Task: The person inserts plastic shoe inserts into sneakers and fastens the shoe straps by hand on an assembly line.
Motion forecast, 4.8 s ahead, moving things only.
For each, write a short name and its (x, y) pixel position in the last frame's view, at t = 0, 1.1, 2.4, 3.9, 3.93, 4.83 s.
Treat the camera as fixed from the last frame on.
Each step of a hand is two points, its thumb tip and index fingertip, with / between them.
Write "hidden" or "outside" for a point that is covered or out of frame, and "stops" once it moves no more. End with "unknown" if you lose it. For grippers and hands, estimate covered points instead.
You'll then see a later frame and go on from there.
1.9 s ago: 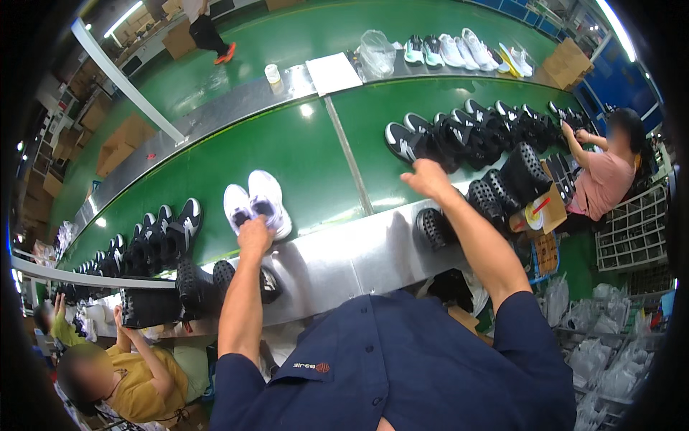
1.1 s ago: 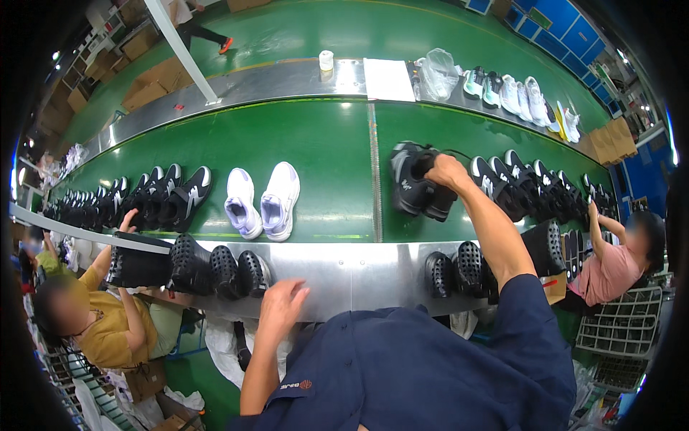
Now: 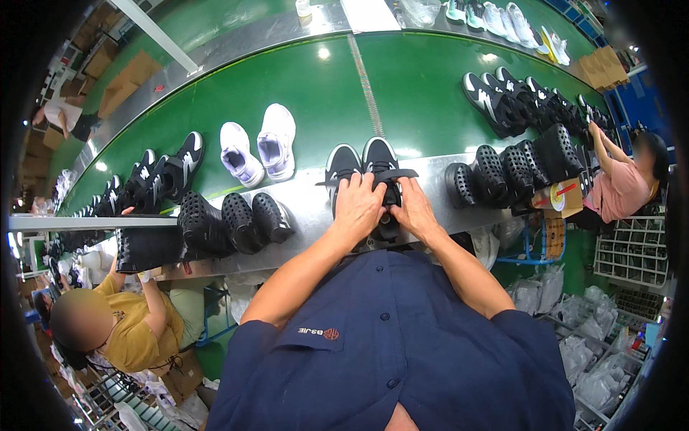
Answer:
black and grey sneaker: (343, 176) (352, 183) (351, 188) (351, 188) (351, 188) (357, 176)
black and grey sneaker: (382, 178) (391, 187) (400, 177) (393, 178) stops
black perforated plastic insert: hidden (540, 158) (406, 188) hidden hidden hidden
black perforated plastic insert: hidden hidden (134, 248) (118, 251) (114, 252) (376, 246)
left hand: (380, 199)/(380, 187) (373, 183)/(370, 179) (401, 196)/(387, 155) (125, 258)/(111, 261) (123, 267)/(109, 271) (360, 214)/(361, 206)
right hand: (396, 195)/(399, 183) (517, 167)/(529, 161) (422, 196)/(432, 182) (384, 219)/(386, 219) (384, 218)/(387, 219) (381, 263)/(404, 238)

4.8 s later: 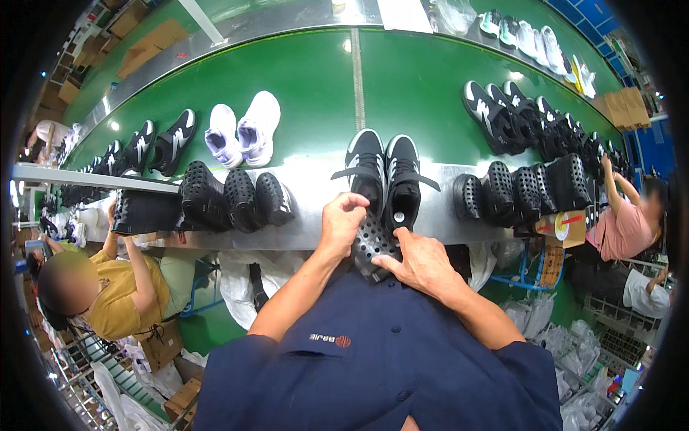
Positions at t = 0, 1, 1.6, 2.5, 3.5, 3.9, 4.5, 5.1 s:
black and grey sneaker: (366, 172) (351, 179) (353, 171) (288, 125) stops
black and grey sneaker: (403, 181) (403, 181) (405, 185) (327, 114) stops
black and grey sneaker: (487, 116) (487, 116) (487, 116) (475, 117) (362, 169) (355, 190) (355, 190) (356, 181)
black and grey sneaker: (508, 117) (508, 117) (508, 117) (495, 119) (397, 167) (395, 177) (390, 191) (388, 184)
black perforated plastic insert: (374, 246) (360, 188) hidden hidden hidden hidden hidden hidden
left hand: (363, 211)/(365, 204) (355, 182)/(349, 178) (374, 240)/(380, 213) (300, 196)/(295, 175) (367, 187)/(360, 174) (393, 202)/(392, 194) (395, 157)/(385, 164) (386, 186)/(386, 180)
right hand: (376, 264)/(403, 243) (368, 210)/(371, 194) (416, 212)/(424, 204) (495, 132)/(500, 132) (396, 199)/(401, 197) (406, 200)/(412, 177) (407, 164)/(411, 170) (536, 186)/(552, 182)

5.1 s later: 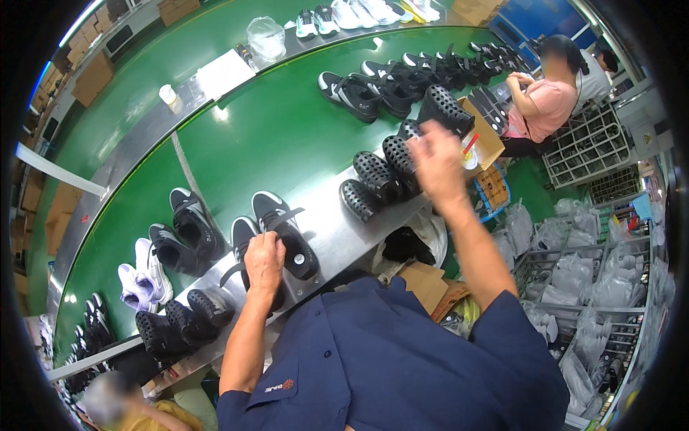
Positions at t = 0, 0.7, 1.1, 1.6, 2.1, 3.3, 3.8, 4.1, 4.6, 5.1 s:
black and grey sneaker: (252, 254) (257, 262) (257, 262) (257, 262) (260, 250) (227, 266) (247, 249) (255, 245) (249, 243) (249, 258)
black and grey sneaker: (285, 235) (287, 233) (282, 225) (285, 226) (286, 232) (271, 241) stops
black perforated plastic insert: (450, 106) (327, 247) (303, 229) hidden hidden hidden hidden hidden hidden hidden
black perforated plastic insert: hidden hidden hidden hidden (116, 382) (194, 306) (267, 311) (278, 301) (277, 292) (259, 275)
left hand: (280, 241)/(276, 237) (284, 232)/(284, 225) (298, 227)/(299, 221) (290, 242)/(264, 216) (278, 279)/(264, 272) (226, 330)/(199, 330) (254, 272)/(253, 270) (268, 266)/(262, 260) (266, 261)/(261, 258) (255, 255)/(248, 248)
right hand: (406, 149)/(421, 133) (350, 252)/(368, 241) (306, 245)/(316, 236) (311, 228)/(315, 220) (307, 238)/(315, 230) (235, 302)/(234, 289) (300, 310)/(307, 273) (311, 298)/(327, 279) (306, 282)/(316, 271) (276, 269)/(280, 252)

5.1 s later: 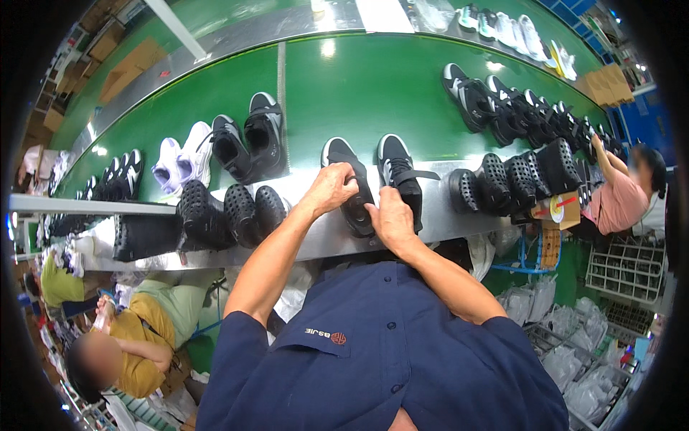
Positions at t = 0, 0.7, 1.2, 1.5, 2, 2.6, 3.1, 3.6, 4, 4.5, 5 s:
black and grey sneaker: (348, 185) (351, 178) (356, 176) (357, 178) (350, 184) (353, 183) (376, 215) (377, 231) (378, 234) (372, 245) (337, 194)
left hand: (355, 185)/(350, 176) (354, 196)/(358, 181) (352, 203)/(344, 197) (355, 203)/(351, 192) (355, 213)/(349, 209) (350, 226)/(328, 213) (328, 226)/(338, 183) (331, 219)/(363, 181) (334, 226)/(369, 189) (322, 243)/(339, 203) (340, 226)/(323, 223)
right hand: (366, 208)/(379, 195) (362, 203)/(376, 201) (360, 202)/(372, 201) (352, 211)/(365, 207) (362, 214)/(371, 209) (364, 216)/(374, 212) (391, 237)/(386, 224) (386, 228)/(389, 226) (372, 226)/(381, 226) (350, 234)/(358, 225) (343, 222)/(343, 208)

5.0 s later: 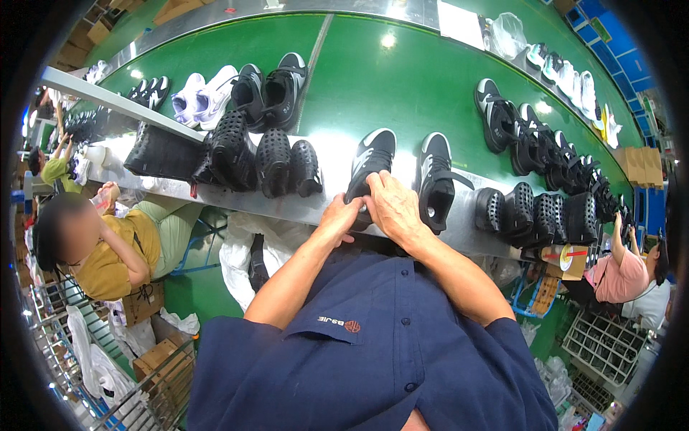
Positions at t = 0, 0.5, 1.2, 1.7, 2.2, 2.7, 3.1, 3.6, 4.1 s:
black and grey sneaker: (435, 181) (435, 181) (454, 189) (451, 194) (439, 187) (434, 184) (445, 187) (430, 188) (414, 180)
left hand: (362, 204)/(344, 197) (353, 200)/(346, 188) (412, 201)/(392, 205) (401, 190)/(397, 199) (400, 193)/(396, 200) (400, 193)/(397, 202) (410, 198)/(410, 192) (362, 224)/(372, 212) (374, 229)/(395, 207)
right hand: (368, 200)/(373, 186) (405, 202)/(409, 193) (398, 205)/(400, 211) (444, 184)/(439, 193) (425, 200)/(421, 204) (414, 202)/(413, 208) (426, 216)/(439, 209) (418, 214)/(425, 214) (410, 203)/(420, 197)

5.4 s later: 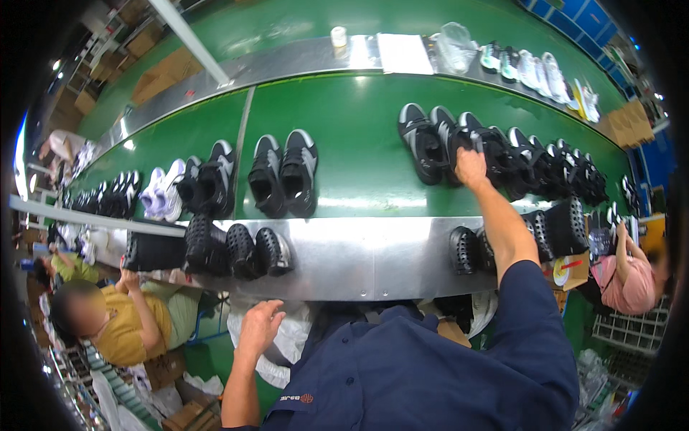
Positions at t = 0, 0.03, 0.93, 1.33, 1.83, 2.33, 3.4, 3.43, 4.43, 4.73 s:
black and grey sneaker: (421, 143) (423, 142) (331, 251) stops
black and grey sneaker: (449, 144) (448, 141) (376, 241) (378, 244) (384, 251) (380, 242) (393, 225) (394, 226) (385, 235) (386, 236)
black perforated plastic insert: hidden hidden (577, 227) (577, 227) (577, 227) (575, 221) (400, 240) (400, 240) hidden hidden
left hand: (282, 315)/(279, 304) (284, 320)/(281, 308) (347, 271)/(338, 261) (381, 241)/(382, 235) (386, 238)/(381, 229) (370, 239)/(370, 232) (388, 237)/(391, 234) (391, 237)/(393, 235) (377, 248)/(370, 245) (367, 266)/(356, 258)
right hand: (457, 160)/(460, 161) (453, 158)/(458, 158) (392, 284)/(395, 270) (390, 248)/(393, 239) (395, 235)/(400, 236) (574, 229)/(593, 235) (401, 255)/(411, 248) stops

